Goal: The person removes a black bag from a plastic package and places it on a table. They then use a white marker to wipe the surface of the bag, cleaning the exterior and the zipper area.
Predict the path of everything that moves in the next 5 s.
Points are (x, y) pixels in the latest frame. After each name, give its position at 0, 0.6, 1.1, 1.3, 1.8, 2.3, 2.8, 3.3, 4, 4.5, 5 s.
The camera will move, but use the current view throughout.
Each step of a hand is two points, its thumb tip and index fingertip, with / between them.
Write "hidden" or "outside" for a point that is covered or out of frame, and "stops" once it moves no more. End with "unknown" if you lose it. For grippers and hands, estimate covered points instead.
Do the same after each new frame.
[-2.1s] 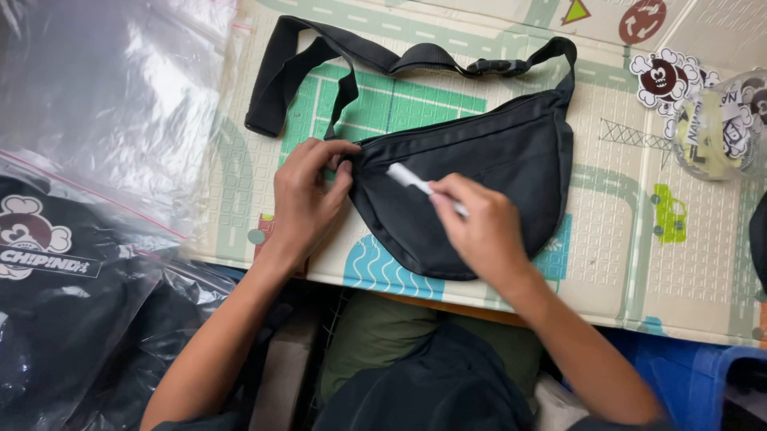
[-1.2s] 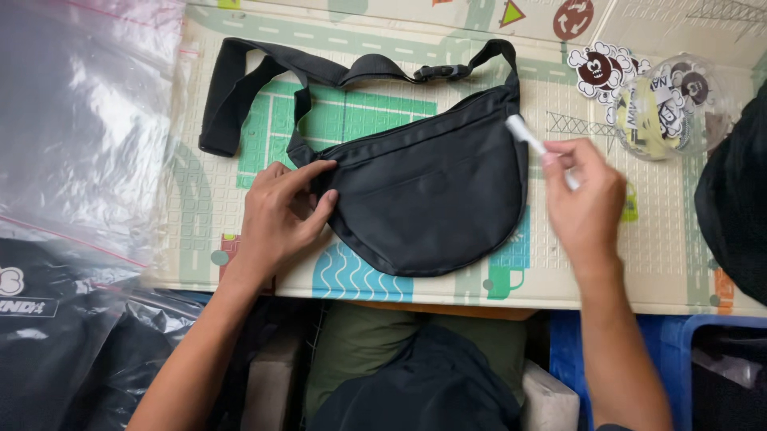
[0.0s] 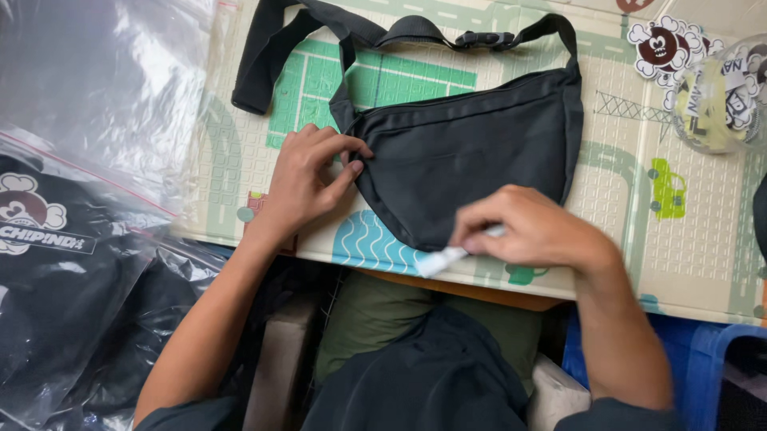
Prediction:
black waist bag: (465, 160) (472, 165) (471, 165) (473, 164) (473, 165) (471, 162) (440, 140) (456, 138) (448, 132) (442, 130) (417, 128)
white toothbrush: (461, 250) (454, 203) (504, 220) (554, 205) (529, 263) (611, 168) (562, 154) (628, 159) (597, 164) (605, 130) (522, 177)
left hand: (363, 163)/(368, 155) (410, 186)/(413, 179) (432, 209)/(430, 160) (437, 206)/(438, 155) (432, 204)/(436, 156) (432, 232)/(450, 162) (369, 177)/(416, 139) (470, 195)/(451, 165) (512, 202)/(499, 191) (489, 159)/(470, 181) (477, 138)/(474, 128)
right hand: (463, 250)/(456, 252) (452, 204)/(447, 198) (509, 226)/(505, 219) (562, 209)/(554, 207) (528, 262)/(519, 263) (619, 170)/(610, 167) (565, 158)/(556, 156) (632, 161)/(625, 155) (603, 164)/(593, 155) (607, 136)/(600, 130) (524, 175)/(515, 170)

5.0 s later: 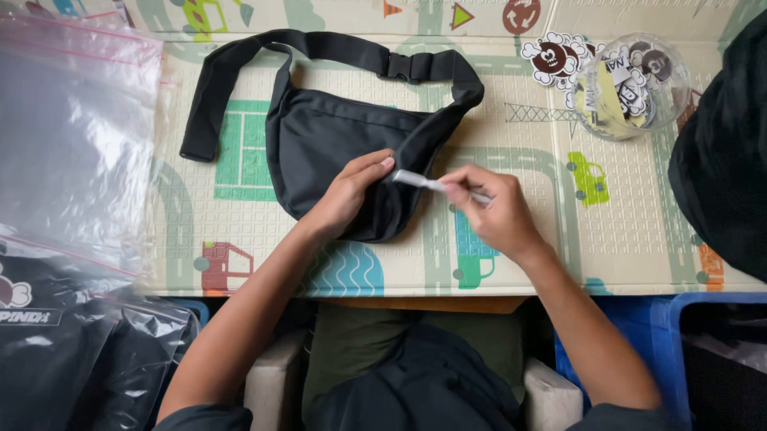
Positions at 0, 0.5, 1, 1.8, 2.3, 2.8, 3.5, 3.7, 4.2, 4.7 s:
black waist bag: (354, 160) (365, 154) (368, 160) (387, 165) (356, 98) (415, 184) (393, 229) (395, 230) (366, 191) (372, 208)
white toothbrush: (443, 188) (415, 278) (387, 172) (277, 144) outside (546, 133) (566, 126) stops
left hand: (406, 160)/(407, 151) (404, 159)/(410, 174) (388, 234)/(355, 183) (360, 268)/(352, 268) (266, 167)/(228, 95) (313, 137)/(282, 142) (309, 123)/(296, 96) (212, 91)/(200, 69) (366, 133)/(362, 92) (368, 34)/(376, 47)
right hand: (446, 186)/(439, 183) (412, 272)/(412, 277) (383, 171)/(379, 161) (282, 161)/(280, 101) (462, 36)/outside (550, 149)/(558, 127) (427, 119)/(426, 85) (452, 112)/(454, 83) (467, 90)/(469, 43) (418, 145)/(418, 147)

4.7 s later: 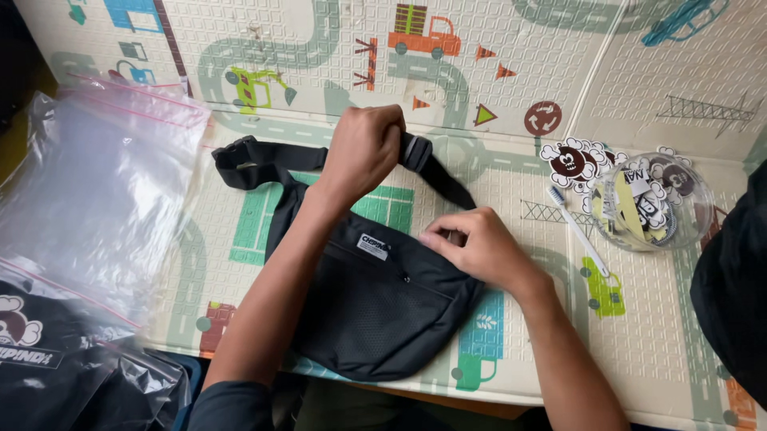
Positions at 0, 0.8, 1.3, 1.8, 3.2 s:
left hand: (391, 131)/(397, 142) (434, 173)/(434, 160) (433, 167)/(431, 163) (427, 162)/(424, 157) (423, 151)/(413, 142)
right hand: (426, 237)/(426, 239) (432, 188)/(448, 158) (433, 188)/(451, 158) (434, 188)/(453, 158) (454, 178)/(481, 154)

